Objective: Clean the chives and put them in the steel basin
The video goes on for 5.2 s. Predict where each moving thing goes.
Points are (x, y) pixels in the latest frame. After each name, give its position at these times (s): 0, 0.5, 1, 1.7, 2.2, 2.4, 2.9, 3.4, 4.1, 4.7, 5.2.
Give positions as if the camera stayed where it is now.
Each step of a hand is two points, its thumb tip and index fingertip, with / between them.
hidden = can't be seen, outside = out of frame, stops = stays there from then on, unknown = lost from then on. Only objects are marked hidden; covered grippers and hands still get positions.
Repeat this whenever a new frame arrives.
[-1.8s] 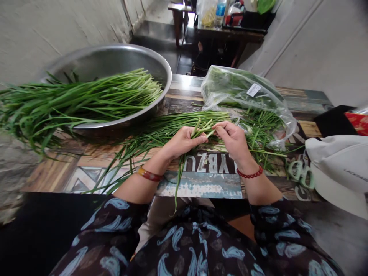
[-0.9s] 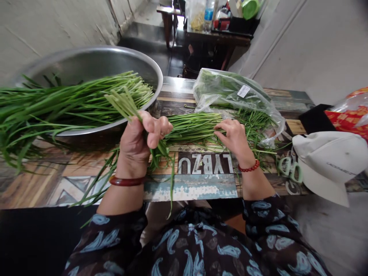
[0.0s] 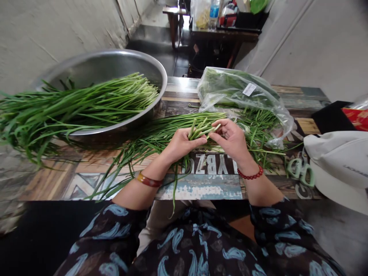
bunch of green chives: (185, 146) (185, 144) (175, 144) (184, 147) (184, 147) (182, 147) (181, 147) (183, 148) (180, 146) stops
single long chive leaf: hidden hidden hidden (206, 185) (206, 177) (200, 166) (210, 183) (212, 179) (214, 178) (216, 188) (239, 192)
left hand: (210, 141)/(206, 141) (206, 133)/(202, 139) (188, 122)/(187, 128) (208, 139)/(203, 142) (208, 141)/(203, 144) (204, 139)/(200, 142) (202, 139)/(198, 143) (201, 139)/(195, 146) (200, 133)/(198, 134) (197, 125)/(197, 131) (197, 125)/(196, 132)
right hand: (209, 134)/(212, 127) (209, 133)/(210, 123) (204, 142)/(196, 131) (203, 136)/(203, 136) (206, 138)/(209, 141) (223, 125)/(223, 128) (219, 133)/(218, 134) (206, 136)/(208, 137) (228, 137)/(225, 140) (220, 154)/(227, 159) (222, 139)/(222, 141)

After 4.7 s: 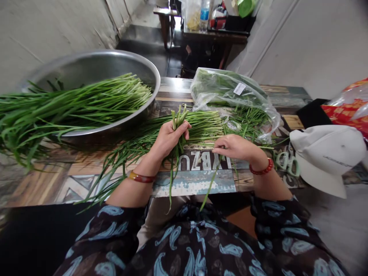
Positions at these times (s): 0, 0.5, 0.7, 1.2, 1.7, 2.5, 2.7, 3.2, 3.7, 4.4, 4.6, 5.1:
single long chive leaf: (211, 183) (232, 184) stops
left hand: (191, 123)/(191, 129) (190, 123)/(190, 130) (191, 125)/(189, 127) (198, 135)/(192, 139) (198, 137)/(191, 141) (196, 130)/(195, 136) (202, 135)/(198, 141) (200, 132)/(195, 140) (202, 135)/(197, 141) (202, 138)/(193, 142) stops
right hand: (214, 151)/(221, 155) (215, 137)/(216, 139) (212, 129)/(211, 131) (213, 116)/(211, 124) (197, 130)/(198, 130) (204, 119)/(204, 124) (203, 120)/(200, 122) (193, 131)/(196, 133) (207, 117)/(200, 133) (213, 113)/(207, 124) (202, 122)/(203, 126) (214, 114)/(211, 123)

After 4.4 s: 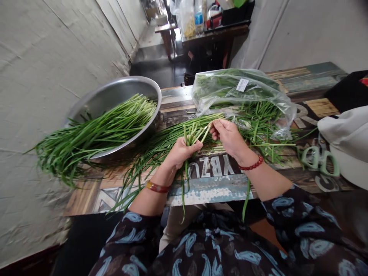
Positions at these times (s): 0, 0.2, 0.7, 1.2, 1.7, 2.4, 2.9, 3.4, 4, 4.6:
bunch of green chives: (185, 153) (184, 152) (184, 153) (185, 154) (186, 156) (187, 156) (189, 148) (214, 134) (118, 107) (147, 128)
left hand: (206, 144)/(199, 149) (206, 144)/(199, 149) (205, 144)/(199, 149) (206, 145)/(201, 149) (209, 145)/(201, 154) (206, 142)/(200, 152) (207, 123)/(199, 130) (234, 117)/(225, 116) outside/(71, 76) (92, 64)/(120, 97)
right hand: (214, 117)/(210, 128) (204, 128)/(206, 131) (215, 118)/(215, 126) (209, 124)/(211, 130) (202, 137)/(192, 134) (204, 143)/(189, 124) (207, 137)/(192, 124) (211, 129)/(207, 136) (201, 140)/(202, 142) (214, 128)/(201, 124)

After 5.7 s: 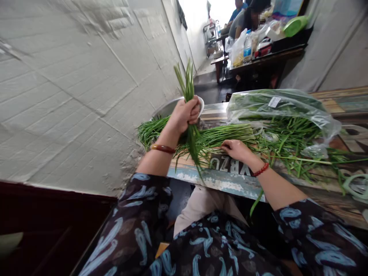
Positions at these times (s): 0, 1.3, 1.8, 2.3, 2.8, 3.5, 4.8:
single long chive leaf: (259, 197) (259, 197) (259, 197) (261, 192) (293, 163) hidden hidden
left hand: (199, 95)/(197, 104) (205, 125)/(208, 124) (239, 161)/(247, 160) (218, 147)/(221, 144) (218, 148)/(221, 144) (221, 131)/(225, 129) (214, 126)/(217, 128)
right hand: (223, 148)/(222, 149) (255, 116)/(251, 119) (249, 112)/(247, 114) (256, 182)/(248, 182) (269, 138)/(271, 143) (251, 125)/(246, 119) (242, 130)/(242, 131)

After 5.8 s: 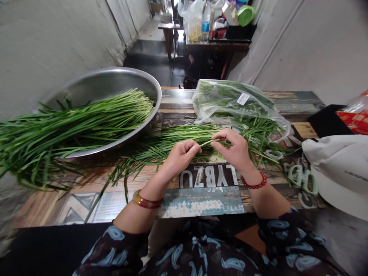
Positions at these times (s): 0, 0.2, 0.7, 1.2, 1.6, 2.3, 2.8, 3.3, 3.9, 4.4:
small bunch of green chives: (183, 152) (185, 153) (185, 153) (179, 150) (174, 147) (178, 152) (177, 149) (180, 152) (176, 147) (175, 148)
right hand: (212, 141)/(213, 142) (225, 129)/(224, 136) (215, 142)/(215, 141) (216, 138)/(215, 137) (218, 135)/(218, 139) (209, 143)/(208, 146) (234, 126)/(228, 135) (210, 143)/(210, 147) (224, 129)/(219, 128) (222, 134)/(218, 136)

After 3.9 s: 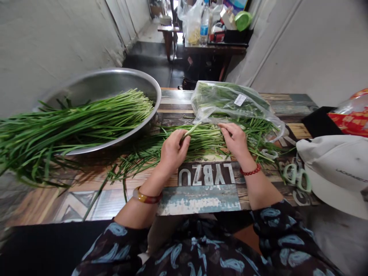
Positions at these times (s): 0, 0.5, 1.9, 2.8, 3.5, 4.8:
left hand: (188, 137)/(191, 139) (189, 137)/(191, 135) (195, 143)/(193, 145) (187, 136)/(184, 142) (197, 143)/(200, 142) (193, 140)/(194, 143)
right hand: (221, 129)/(216, 128) (219, 133)/(216, 135) (209, 141)/(208, 142) (219, 133)/(217, 134) (218, 134)/(219, 142) (225, 128)/(222, 131)

